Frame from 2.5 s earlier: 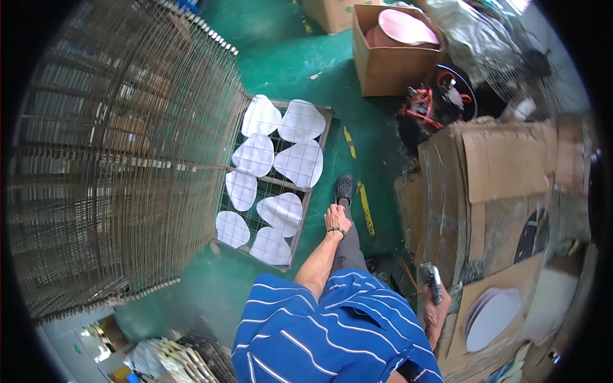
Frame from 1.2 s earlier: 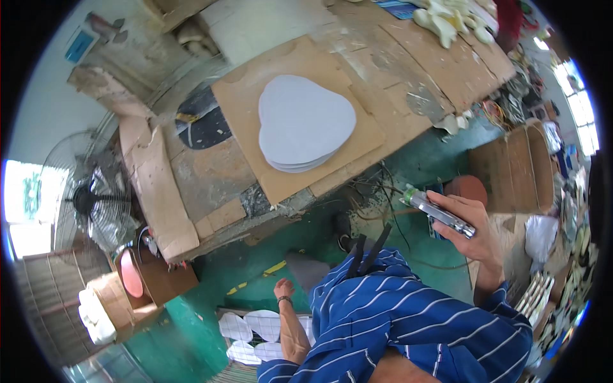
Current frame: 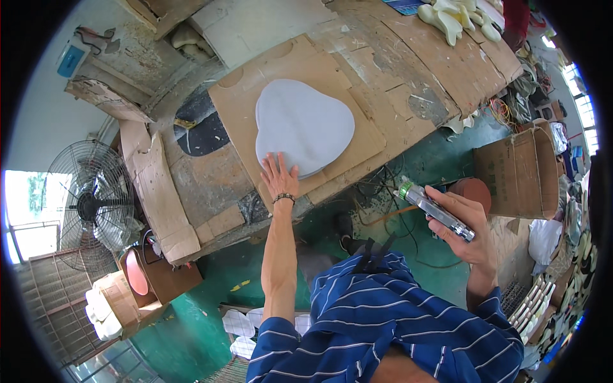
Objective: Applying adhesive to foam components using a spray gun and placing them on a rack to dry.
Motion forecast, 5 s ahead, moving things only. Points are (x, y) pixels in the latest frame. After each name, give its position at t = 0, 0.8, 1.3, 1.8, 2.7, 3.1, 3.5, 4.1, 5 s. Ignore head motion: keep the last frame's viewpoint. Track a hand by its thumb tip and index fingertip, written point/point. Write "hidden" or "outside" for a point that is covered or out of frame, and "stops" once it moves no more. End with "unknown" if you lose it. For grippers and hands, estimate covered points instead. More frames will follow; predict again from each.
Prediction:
metal spray gun with green collar: (433, 209) (468, 189) (427, 220) (417, 173) (426, 156) (439, 156) (453, 178) (462, 156) (469, 194)
left hand: (295, 168)/(278, 153) (290, 273)/(280, 270) (290, 270)/(285, 269) (290, 268)/(288, 268) (292, 263)/(289, 262) (296, 264)/(294, 265) (290, 240)/(287, 237) (278, 164)/(265, 158) (280, 163)/(265, 157)
right hand: (432, 228)/(428, 187) (467, 206)/(464, 167) (453, 240)/(417, 193) (435, 193)/(403, 144) (434, 175)/(415, 129) (442, 175)/(428, 129) (458, 193)/(443, 153) (462, 177)/(455, 135) (468, 219)/(463, 180)

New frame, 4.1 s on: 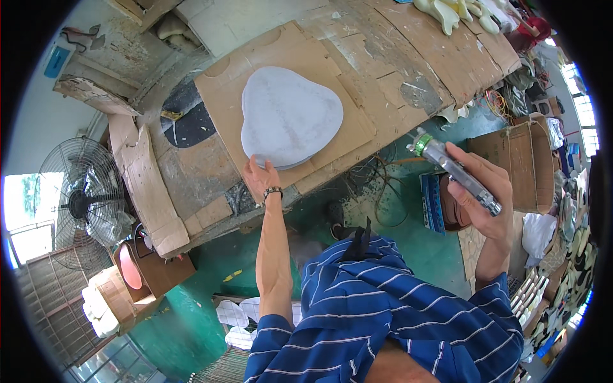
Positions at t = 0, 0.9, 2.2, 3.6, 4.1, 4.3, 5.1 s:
metal spray gun with green collar: (454, 171) (459, 208) (455, 209) (342, 240) (233, 318) (221, 329) (219, 323)
white saddle-shaped piece with brown backing: (289, 115) (290, 115) (289, 112) (209, 311) (233, 330) (237, 334) (224, 348)
left hand: (265, 162)/(252, 155) (267, 161)/(251, 155) (268, 155)/(264, 155) (209, 310)/(197, 306) (243, 333)/(240, 330) (241, 334)/(239, 331) (229, 352)/(227, 349)
right hand: (453, 191)/(449, 149) (457, 234)/(454, 193) (455, 225)/(453, 186) (348, 255)/(332, 228) (242, 326)/(238, 314) (226, 335)/(220, 323) (223, 329)/(221, 317)

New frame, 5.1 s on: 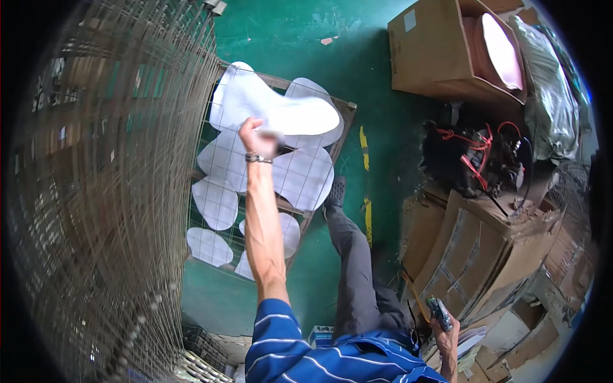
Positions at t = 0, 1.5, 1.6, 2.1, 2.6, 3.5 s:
metal spray gun with green collar: (440, 313) outside outside (441, 380) (434, 371) (416, 366)
white saddle-shaped piece with brown backing: (268, 105) (243, 102) stops
multi-tier wire drying rack: (168, 201) (168, 201) (168, 201) (168, 201) (168, 201) (165, 270)
left hand: (258, 120)/(259, 109) (362, 302)/(358, 292) (365, 302)/(362, 293) (376, 294)/(373, 285) (209, 265)/(176, 257) (189, 208)/(189, 205)
right hand: (433, 320)/(438, 305) outside/(443, 379) outside (438, 382)/(438, 379) (429, 374)/(429, 372) (410, 370)/(418, 359)

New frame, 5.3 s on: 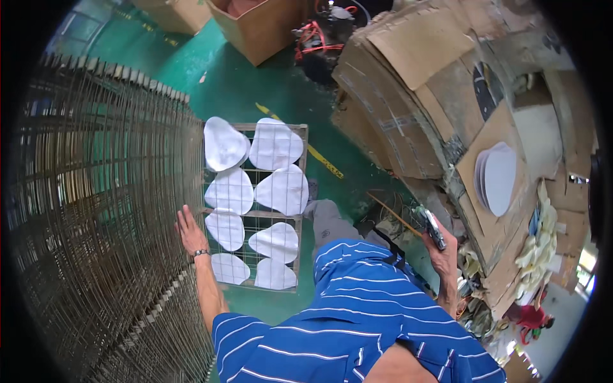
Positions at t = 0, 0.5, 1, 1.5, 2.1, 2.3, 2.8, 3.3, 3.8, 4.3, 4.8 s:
metal spray gun with green collar: (430, 227) (496, 272) (518, 280) (526, 273) (526, 263) (531, 256) (530, 265) (529, 270) (525, 271) (521, 271) (520, 282)
white saddle-shaped piece with brown backing: (500, 179) (500, 179) (500, 179) (500, 179) (500, 179) (500, 179) (500, 179) (500, 179) (500, 179) (500, 179) (506, 166)
multi-tier wire drying rack: (177, 225) (382, 263) stops
left hand: (190, 230)/(186, 209) (329, 240)/(324, 228) (353, 230)/(352, 224) (370, 216)/(367, 212) (375, 213)/(372, 208) (376, 214)/(372, 210) (374, 216)/(372, 212) (383, 208)/(380, 203) (405, 197)/(403, 192) (468, 146)/(468, 139) (475, 151)/(478, 142)
right hand: (425, 236)/(432, 215) (491, 276)/(498, 262) (514, 283)/(524, 274) (522, 275)/(531, 268) (520, 269)/(532, 256) (526, 258)/(538, 249) (526, 266)/(535, 258) (524, 272)/(534, 263) (520, 277)/(530, 265) (515, 276)/(526, 265) (517, 284)/(526, 275)

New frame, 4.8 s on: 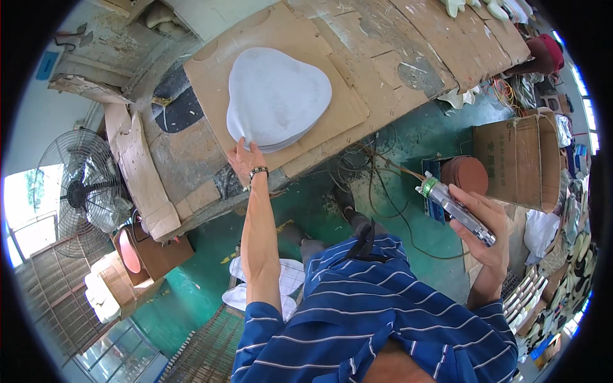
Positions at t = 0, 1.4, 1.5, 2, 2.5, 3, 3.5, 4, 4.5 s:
metal spray gun with green collar: (456, 211) (358, 203) (330, 221) (253, 288) (248, 290) (261, 283) (373, 244) (422, 217) (436, 198)
white saddle-shaped piece with brown backing: (277, 98) (198, 228) (215, 254) (258, 300) (272, 320) (273, 307) stops
left hand: (253, 146)/(241, 140) (212, 245)/(209, 243) (229, 266)/(226, 264) (262, 307)/(260, 304) (279, 324)/(279, 323) (277, 262)/(276, 261) (298, 269)/(299, 270) (282, 259)/(281, 256) (296, 265)/(295, 262)
right hand: (455, 221)/(456, 181) (363, 223)/(364, 202) (333, 237)/(336, 219) (260, 296)/(259, 287) (252, 295)/(247, 283) (268, 293)/(261, 276) (371, 257)/(363, 227) (418, 232)/(416, 196) (432, 216)/(432, 178)

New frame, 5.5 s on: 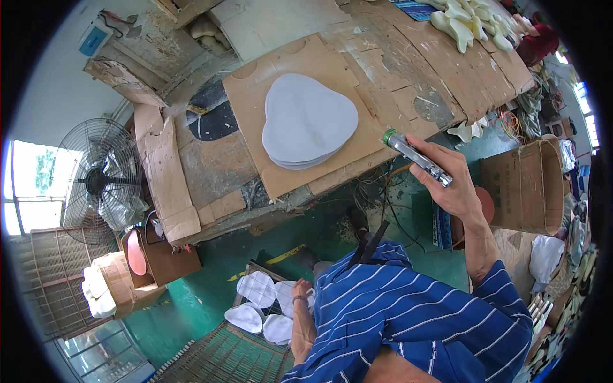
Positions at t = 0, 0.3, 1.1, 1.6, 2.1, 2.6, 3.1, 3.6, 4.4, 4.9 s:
metal spray gun with green collar: (417, 158) (443, 172) (443, 183) (442, 210) (426, 219) (449, 210) (443, 232) (464, 232) (411, 215) (303, 266)
white saddle-shaped piece with brown backing: (307, 118) (307, 118) (307, 118) (307, 118) (307, 118) (307, 118) (307, 118) (310, 123) (226, 194) (266, 331)
left hand: (304, 280)/(302, 278) (304, 274)/(302, 270) (310, 150)/(297, 136) (297, 261)/(296, 263) (306, 278)/(302, 276) (294, 257)/(296, 261) (273, 173)/(264, 167) (279, 167)/(270, 159) (224, 208)/(219, 203) (280, 326)/(275, 325)
right hand: (416, 169)/(410, 137) (441, 182)/(437, 150) (442, 201)/(441, 159) (445, 221)/(435, 182) (431, 230)/(419, 191) (448, 228)/(443, 189) (440, 243)/(440, 207) (458, 246)/(462, 217) (408, 231)/(408, 221) (311, 276)/(311, 266)

